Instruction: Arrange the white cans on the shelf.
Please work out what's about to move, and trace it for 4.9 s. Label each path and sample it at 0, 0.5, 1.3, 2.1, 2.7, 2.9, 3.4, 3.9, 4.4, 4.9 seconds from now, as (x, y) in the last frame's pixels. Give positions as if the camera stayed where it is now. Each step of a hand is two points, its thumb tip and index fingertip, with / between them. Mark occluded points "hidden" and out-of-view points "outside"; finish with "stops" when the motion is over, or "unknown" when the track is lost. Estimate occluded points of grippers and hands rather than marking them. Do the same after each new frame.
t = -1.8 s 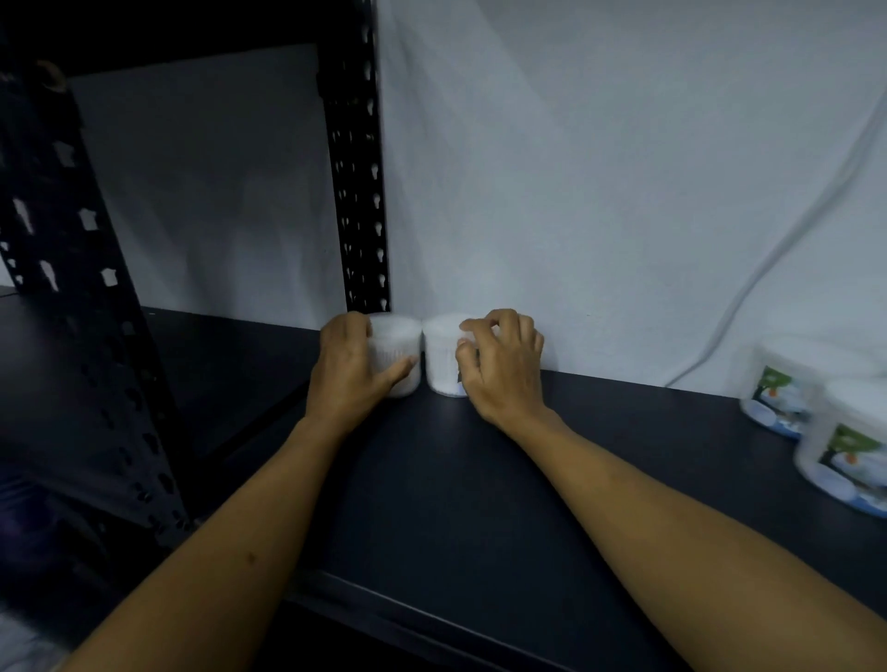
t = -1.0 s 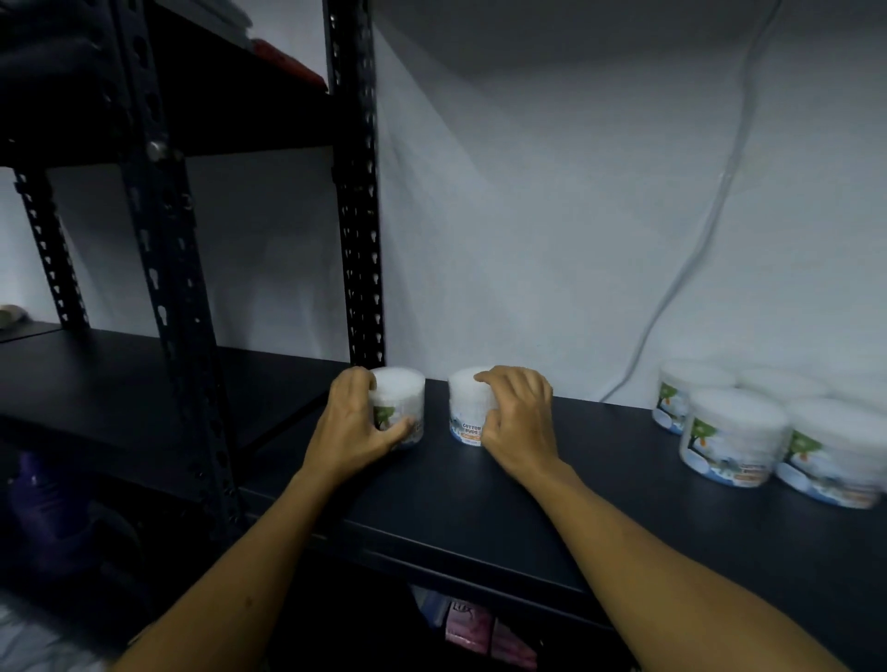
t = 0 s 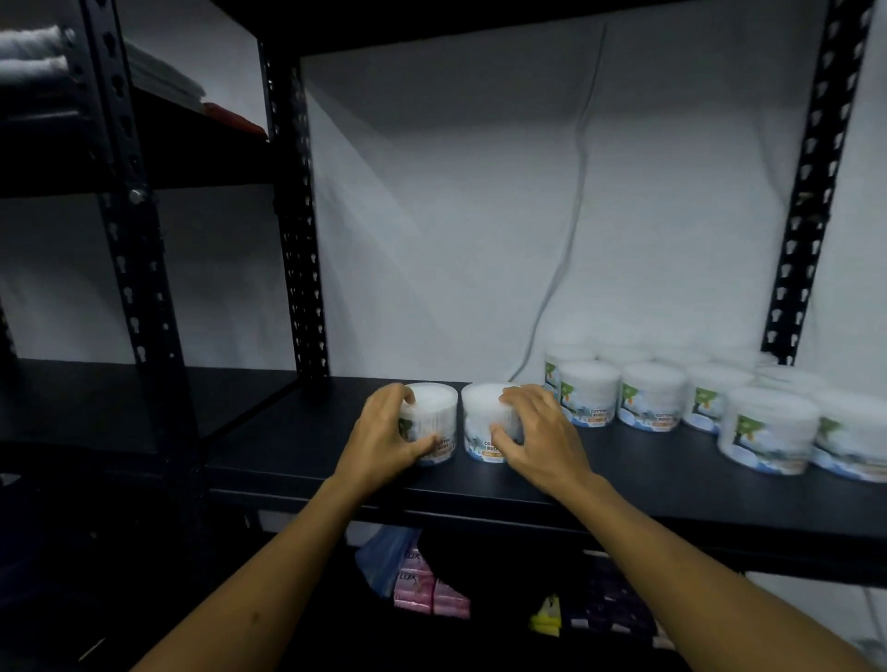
white cotton bud can: (428, 423) (532, 430) (616, 420) stops
white cotton bud can: (491, 421) (592, 432) (692, 432) (691, 434) (689, 434) (689, 433) (689, 433) (693, 432) (692, 441) (692, 441)
left hand: (433, 440)/(412, 408) (541, 448)/(516, 410) (609, 430)/(604, 400) (604, 429)/(594, 395) (599, 428)/(595, 393) (598, 427)/(595, 392) (598, 428)/(595, 392) (555, 391)/(551, 371) (557, 391)/(558, 363) (572, 407)/(565, 375)
right hand: (496, 428)/(504, 400) (609, 438)/(617, 408) (709, 435)/(715, 411) (717, 429)/(722, 407) (711, 433)/(714, 407) (711, 432)/(714, 407) (712, 432)/(713, 408) (692, 415)/(697, 387) (621, 403)/(615, 390) (623, 414)/(619, 400)

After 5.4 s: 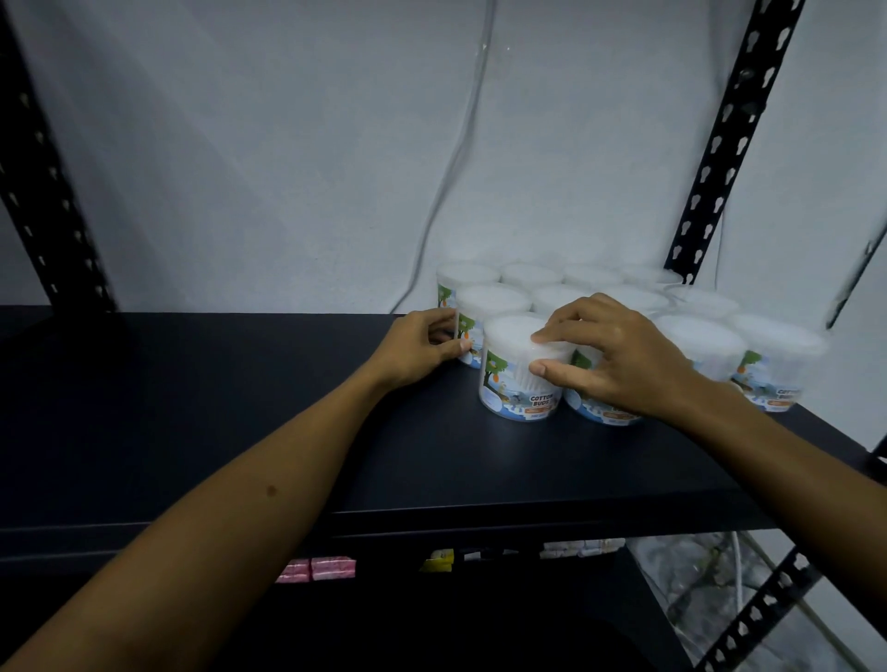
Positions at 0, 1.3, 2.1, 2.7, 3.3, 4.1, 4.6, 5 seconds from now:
left hand: (469, 345)/(470, 318) (469, 346)/(463, 318) (447, 320)/(422, 289) (449, 314)/(433, 294) (452, 313)/(445, 295) (420, 290)/(419, 271) (510, 297)/(518, 296) (497, 307)/(514, 309)
right hand: (539, 362)/(534, 340) (542, 364)/(534, 339) (511, 311)/(503, 285) (512, 317)/(506, 305) (512, 318)/(506, 305) (560, 250)/(546, 255) (625, 359)/(616, 340) (632, 360)/(617, 337)

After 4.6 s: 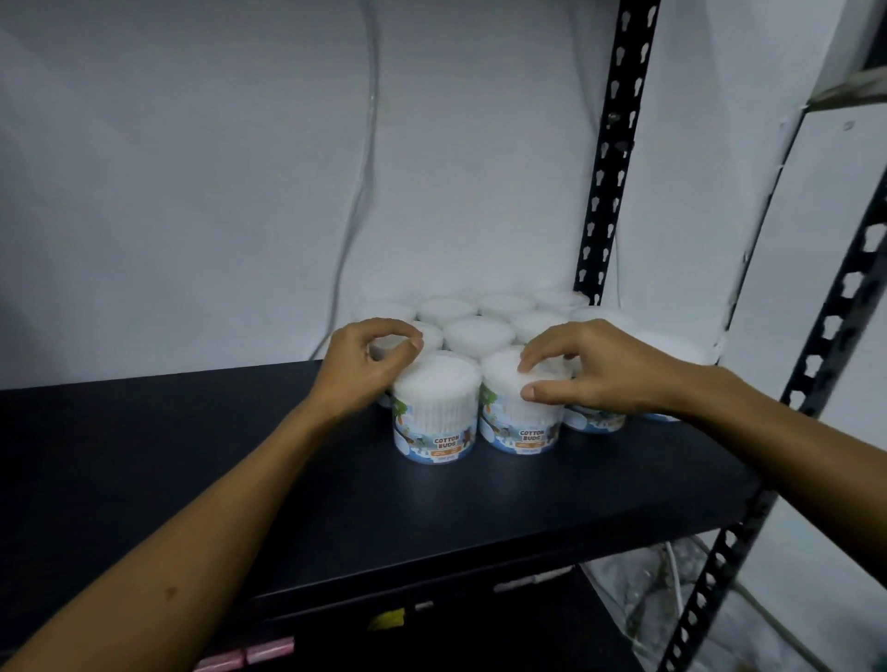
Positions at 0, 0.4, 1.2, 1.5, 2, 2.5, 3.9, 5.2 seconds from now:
left hand: (414, 339)/(422, 337) (402, 350)/(420, 350) (400, 355)/(426, 351) (399, 355)/(424, 350) (399, 354)/(424, 349) (363, 324)/(369, 312) (427, 358)/(432, 358) (446, 368)/(451, 364)
right hand: (524, 392)/(518, 373) (532, 392)/(519, 369) (503, 338)/(493, 337) (476, 341)/(469, 341) (476, 338)/(468, 340) (462, 317)/(452, 314) (514, 388)/(504, 366) (606, 383)/(585, 362)

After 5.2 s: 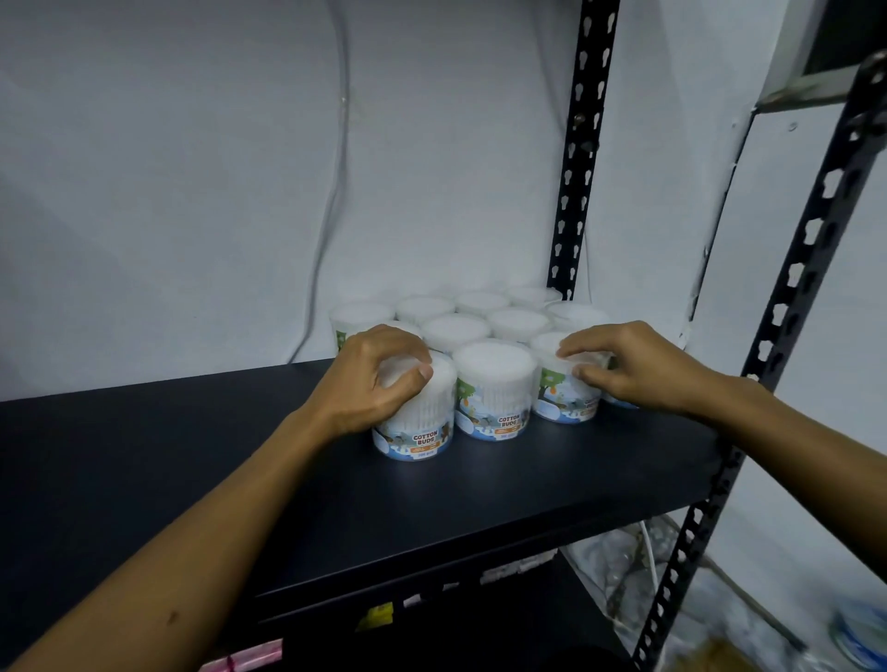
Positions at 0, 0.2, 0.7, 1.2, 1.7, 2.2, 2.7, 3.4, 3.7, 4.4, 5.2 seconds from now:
left hand: (426, 364)/(431, 361) (426, 365)/(431, 362) (426, 365)/(432, 364) (480, 332)/(486, 328) (527, 354)/(523, 346) (527, 354)/(524, 354) (526, 353)/(523, 352) (526, 351)/(523, 350) (528, 352)/(523, 350) (525, 354)/(522, 352) (536, 360)/(520, 354)
right hand: (579, 373)/(559, 355) (567, 372)/(552, 352) (561, 366)/(548, 351) (643, 350)/(619, 333) (646, 351)/(624, 341) (647, 350)/(630, 345) (604, 314)/(591, 307) (591, 322)/(579, 322) (592, 322)/(583, 325) (595, 319)/(582, 321) (635, 346)/(624, 343)

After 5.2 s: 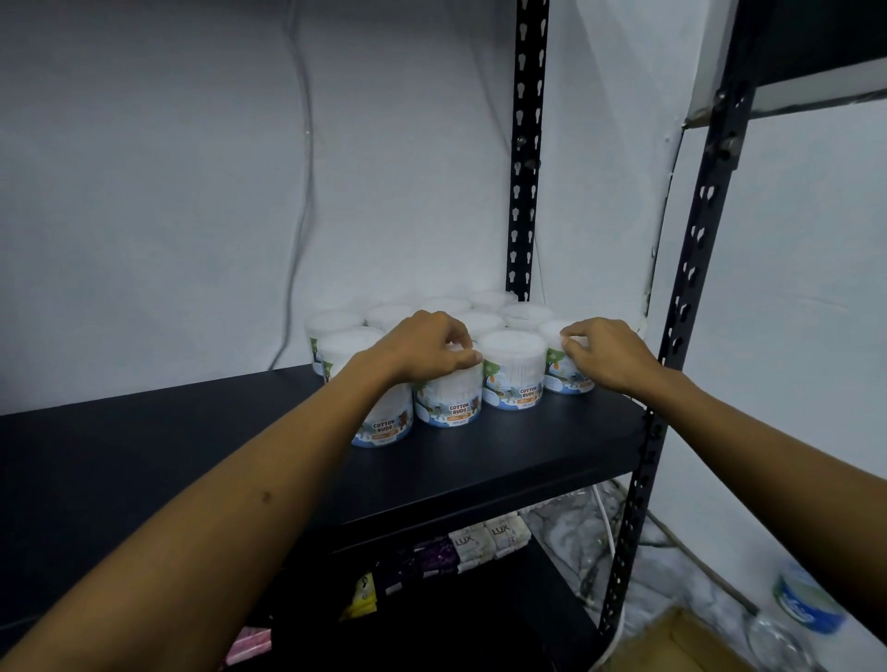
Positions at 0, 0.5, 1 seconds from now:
left hand: (479, 354)/(469, 350) (409, 380)/(399, 364) (394, 393)/(393, 370)
right hand: (570, 339)/(563, 337) (543, 369)/(531, 351) (504, 392)/(491, 349)

